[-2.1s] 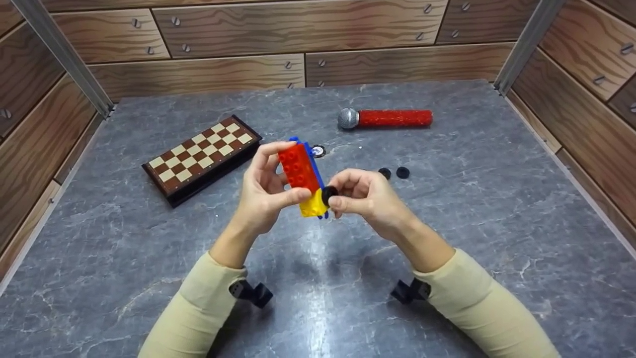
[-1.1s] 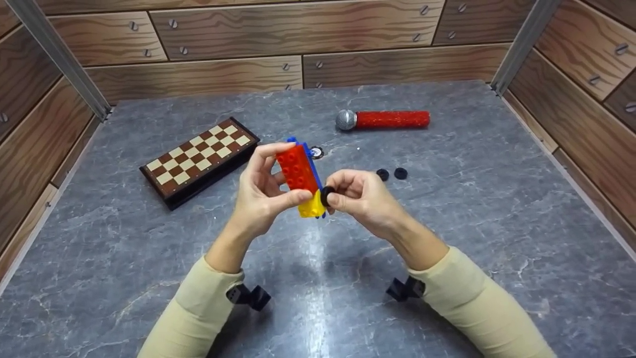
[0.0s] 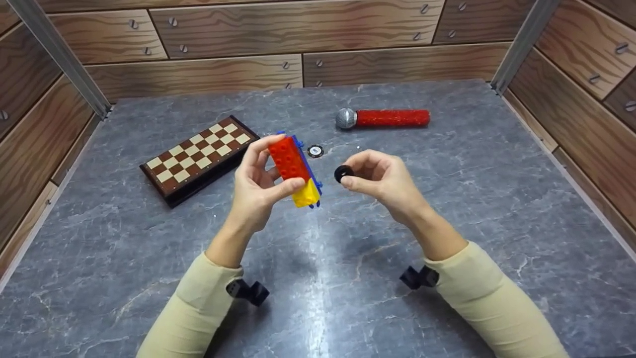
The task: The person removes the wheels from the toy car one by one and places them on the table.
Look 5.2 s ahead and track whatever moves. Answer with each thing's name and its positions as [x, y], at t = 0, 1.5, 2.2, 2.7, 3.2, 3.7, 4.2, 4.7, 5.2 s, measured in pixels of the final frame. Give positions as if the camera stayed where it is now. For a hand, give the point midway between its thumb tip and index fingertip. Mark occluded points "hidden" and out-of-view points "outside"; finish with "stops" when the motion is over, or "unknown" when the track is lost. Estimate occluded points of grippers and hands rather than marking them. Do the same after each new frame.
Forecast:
red, yellow and blue toy brick car: [296, 171] [304, 177] [305, 178] [305, 179] [306, 181] [309, 183] [310, 184] [312, 186] [315, 189]
black toy wheel: [344, 174] [420, 158] [422, 171] stops
left hand: [304, 165] [313, 168] [315, 170] [316, 170] [317, 172] [321, 173] [321, 173] [324, 176] [327, 178]
right hand: [351, 182] [427, 162] [431, 172] [430, 176] [434, 171] [435, 172] [413, 173] [387, 176] [359, 180]

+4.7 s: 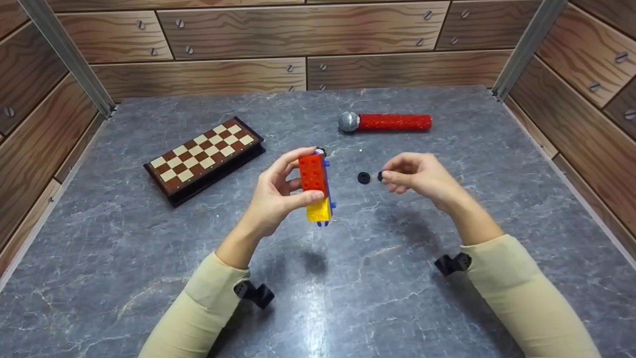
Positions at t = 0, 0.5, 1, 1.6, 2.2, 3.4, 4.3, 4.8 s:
red, yellow and blue toy brick car: [316, 188] [319, 191] [321, 193] [326, 200] [324, 199] [330, 183] [329, 175] [322, 170]
left hand: [328, 177] [331, 180] [332, 183] [337, 192] [338, 191] [333, 189] [321, 187] [311, 179]
right hand: [389, 179] [362, 182] [353, 173] [346, 173] [345, 179] [358, 169] [364, 171] [358, 172]

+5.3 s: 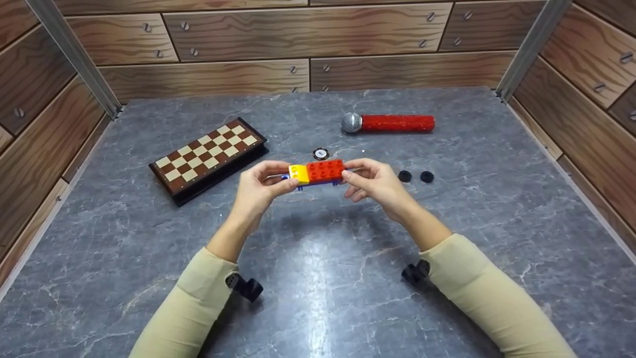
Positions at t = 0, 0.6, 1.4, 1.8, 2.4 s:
red, yellow and blue toy brick car: [317, 174] [316, 180] [311, 185] stops
left hand: [305, 180] [300, 179] [288, 173] [289, 172] [294, 176]

